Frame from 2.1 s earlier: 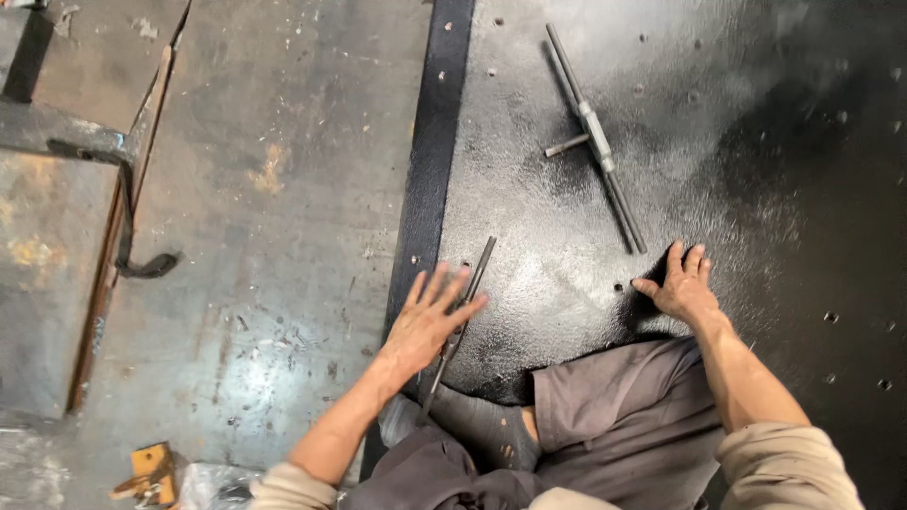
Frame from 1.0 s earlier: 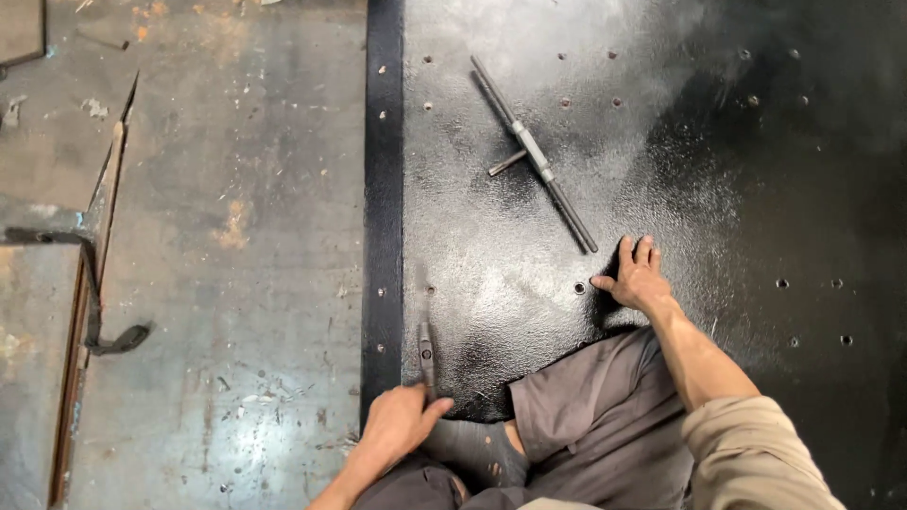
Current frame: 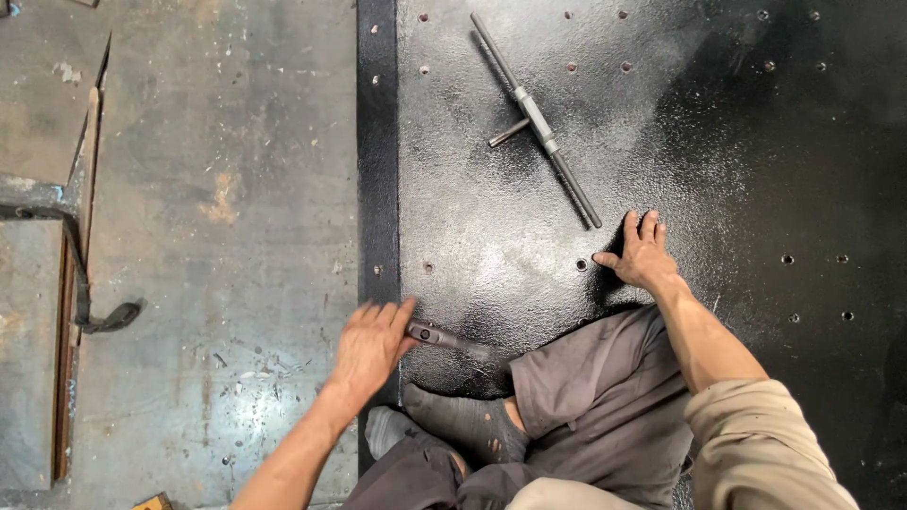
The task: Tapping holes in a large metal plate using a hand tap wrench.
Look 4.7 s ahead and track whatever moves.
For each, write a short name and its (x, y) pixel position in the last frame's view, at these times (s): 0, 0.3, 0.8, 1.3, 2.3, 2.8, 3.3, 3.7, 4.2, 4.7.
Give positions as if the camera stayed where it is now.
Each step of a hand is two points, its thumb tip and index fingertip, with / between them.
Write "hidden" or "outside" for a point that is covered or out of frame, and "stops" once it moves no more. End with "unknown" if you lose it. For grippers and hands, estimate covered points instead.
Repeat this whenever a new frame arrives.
steel tap wrench with gold-coloured tap: (424, 334) (424, 333) (425, 331) (426, 328) (422, 342) (420, 358) (414, 330) (463, 354) (565, 331) (608, 309)
left hand: (416, 343)/(418, 302) (436, 364)/(396, 334) (433, 328)/(400, 289) (435, 335)/(407, 296) (441, 341)/(396, 300) (440, 381)/(445, 376) (431, 340)/(417, 338) (474, 366)/(455, 355) (410, 333)/(387, 319) (336, 393)/(338, 413)
right hand: (593, 256)/(632, 211) (594, 259)/(635, 214) (597, 257)/(639, 211) (595, 262)/(637, 217) (623, 281)/(645, 247) (621, 294)/(641, 261) (628, 291)/(649, 264) (443, 371)/(467, 324) (536, 337)/(547, 327) (597, 318)/(609, 314)

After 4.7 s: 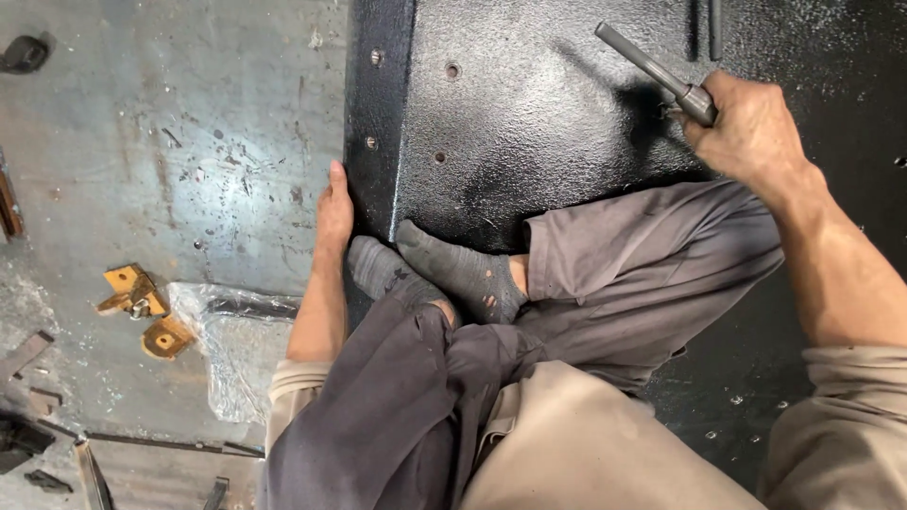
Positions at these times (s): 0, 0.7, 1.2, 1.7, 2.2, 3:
steel tap wrench with gold-coloured tap: (713, 113) (715, 113) (708, 128) (724, 139) (748, 143) (736, 109)
left hand: (333, 164)/(338, 180) (330, 180)/(340, 200) (332, 180)/(339, 195) (333, 184)/(342, 195) (348, 161)/(346, 159) (485, 127)/(481, 77)
right hand: (690, 123)/(709, 120) (704, 121)/(713, 117) (691, 130)/(712, 137) (709, 151)/(688, 133) (710, 144)/(738, 153) (741, 102)/(709, 81)

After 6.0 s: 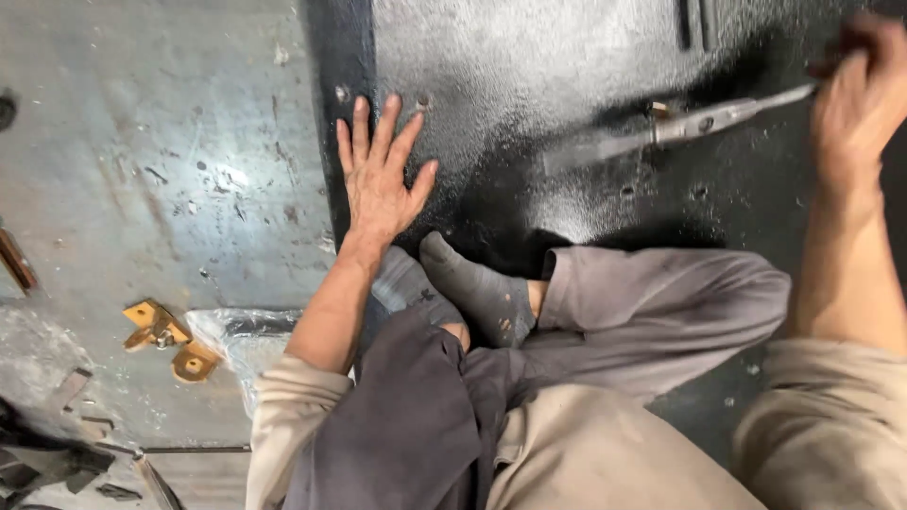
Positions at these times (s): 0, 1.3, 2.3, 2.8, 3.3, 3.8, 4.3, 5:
steel tap wrench with gold-coloured tap: (704, 123) (669, 110) (666, 94) (674, 109) (687, 108) (686, 95) (648, 119) (670, 95)
left hand: (432, 166)/(417, 118) (425, 167)/(410, 117) (414, 154)/(401, 106) (419, 156)/(399, 108) (424, 165)/(389, 108) (412, 155)/(383, 102) (416, 167)/(393, 117) (415, 147)/(393, 96)
right hand: (869, 63)/(851, 52) (832, 101)/(818, 121) (711, 71)/(743, 46) (672, 168)/(685, 200) (582, 142)/(558, 176) (718, 80)/outside (690, 124)/(749, 91) (623, 159)/(623, 199)

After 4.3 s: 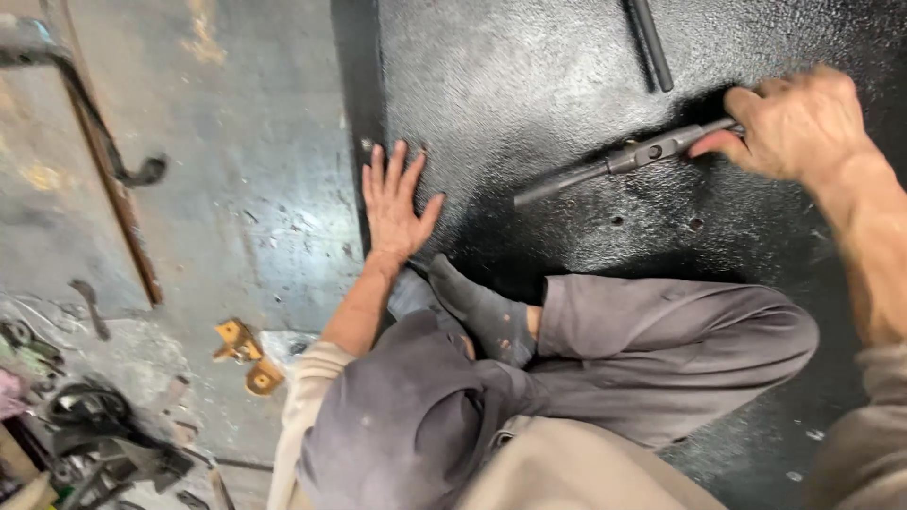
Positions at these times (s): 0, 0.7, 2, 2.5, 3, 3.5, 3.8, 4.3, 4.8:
steel tap wrench with gold-coloured tap: (655, 150) (659, 125) (694, 166) (661, 135) (660, 140) (669, 128) (656, 139) (631, 107) (663, 123)
right hand: (694, 152)/(755, 120) (621, 184)/(626, 222) (816, 76)/(795, 77) (496, 185)/(524, 192) (578, 259)/(585, 244) (705, 14)/(691, 2) (554, 229)/(555, 217) (627, 60)/(614, 17) (669, 88)/(680, 71)

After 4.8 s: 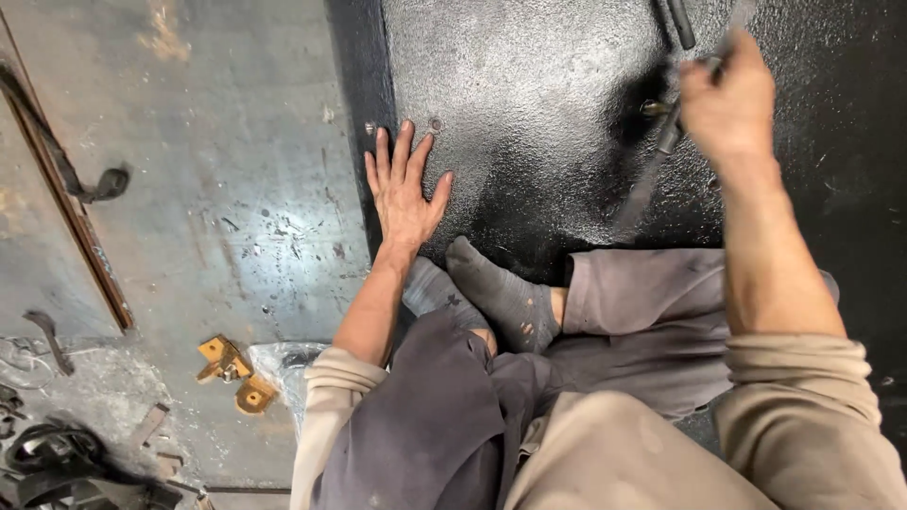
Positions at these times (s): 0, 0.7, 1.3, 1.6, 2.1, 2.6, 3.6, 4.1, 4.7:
steel tap wrench with gold-coloured tap: (687, 109) (688, 114) (700, 127) (695, 111) (697, 122) (763, 137) (806, 130) (797, 141) (802, 97)
right hand: (695, 72)/(704, 55) (703, 124)/(708, 54) (701, 145)/(731, 115) (686, 133)/(704, 110) (655, 143)/(706, 93) (752, 152)/(729, 128) (803, 144)/(775, 128) (757, 141)/(785, 148) (767, 92)/(761, 99)

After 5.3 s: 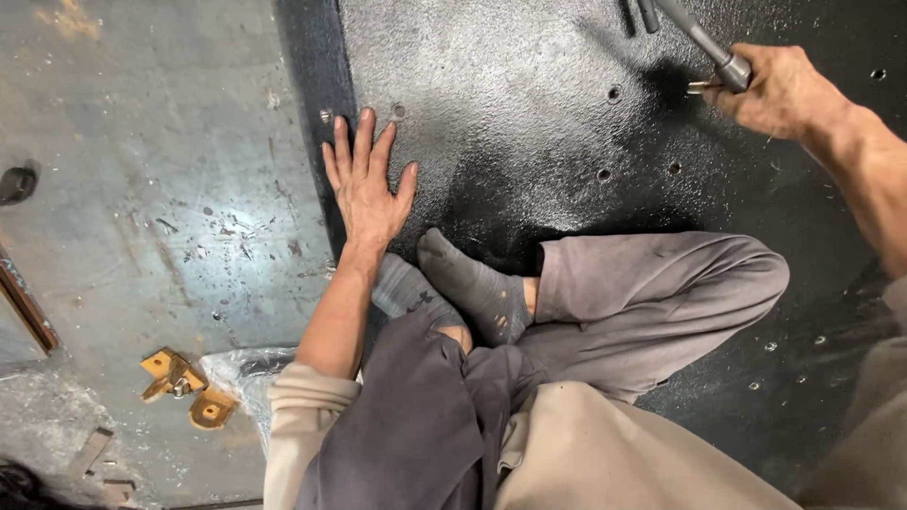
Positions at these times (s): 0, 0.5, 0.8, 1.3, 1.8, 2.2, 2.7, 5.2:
steel tap wrench with gold-coloured tap: (744, 81) (775, 107) (775, 109) (750, 94) (738, 85) (752, 84) (736, 66) (721, 23)
left hand: (413, 167)/(392, 125) (414, 168)/(390, 128) (418, 165)/(392, 125) (414, 162)/(391, 119) (411, 159)/(389, 117) (414, 157)/(393, 112) (408, 154)/(384, 111) (398, 153)/(372, 109)
right hand: (715, 98)/(729, 97) (756, 123)/(726, 107) (755, 124)/(739, 112) (707, 74)/(722, 82) (759, 112)/(721, 55) (702, 92)/(737, 73) (715, 36)/(720, 55) (651, 15)/(657, 9)

